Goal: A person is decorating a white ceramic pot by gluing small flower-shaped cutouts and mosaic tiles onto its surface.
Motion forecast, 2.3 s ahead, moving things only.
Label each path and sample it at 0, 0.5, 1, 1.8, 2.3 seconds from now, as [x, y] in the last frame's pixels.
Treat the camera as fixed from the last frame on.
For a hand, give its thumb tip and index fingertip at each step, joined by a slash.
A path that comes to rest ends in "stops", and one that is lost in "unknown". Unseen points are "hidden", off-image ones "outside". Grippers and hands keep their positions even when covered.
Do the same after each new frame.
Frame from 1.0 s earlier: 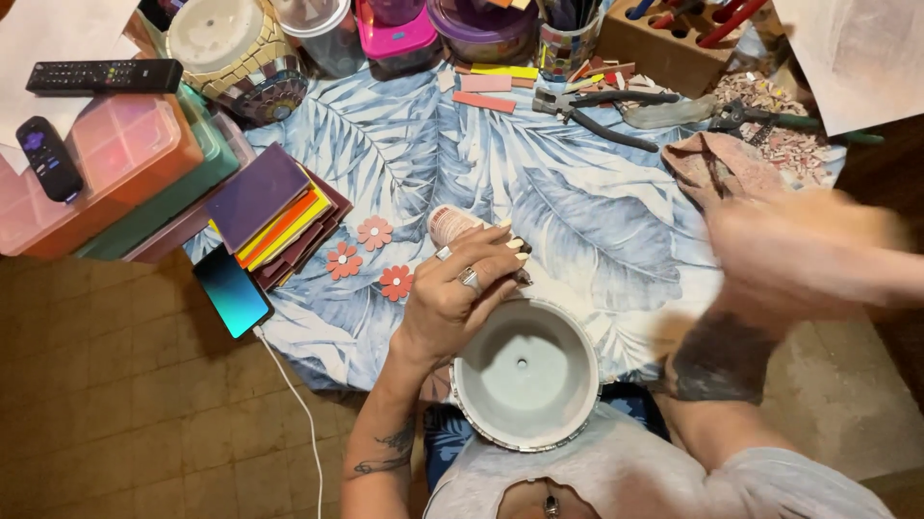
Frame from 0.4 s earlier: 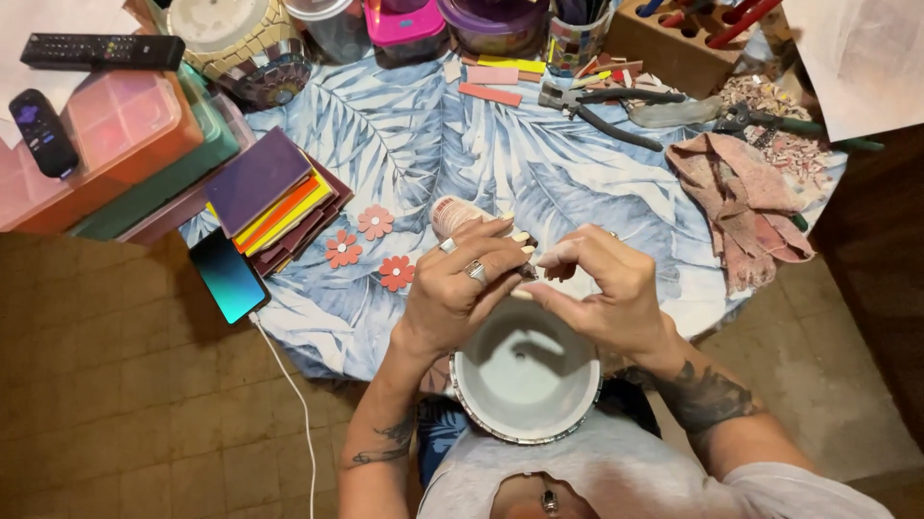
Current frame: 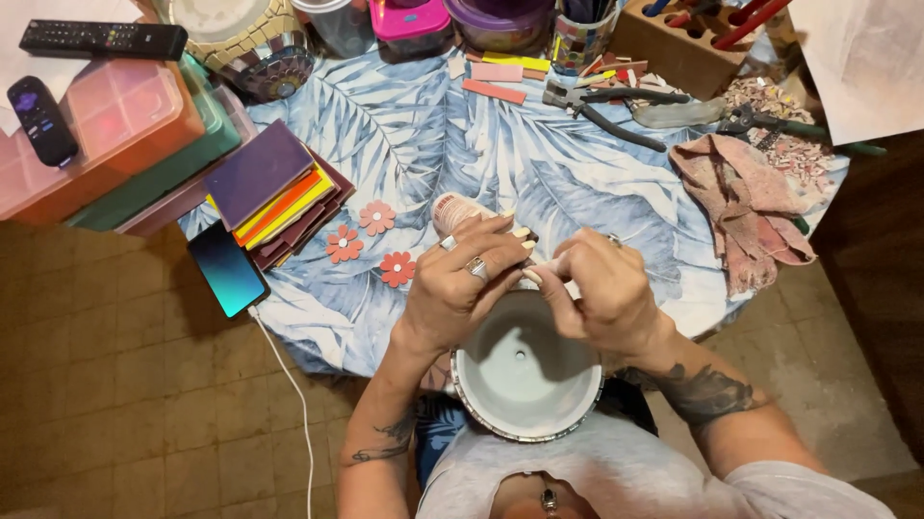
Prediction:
right hand: [536, 266]/[558, 281] [532, 263]/[541, 277] [536, 256]/[545, 278] [528, 279]/[534, 282] [528, 279]/[528, 279]

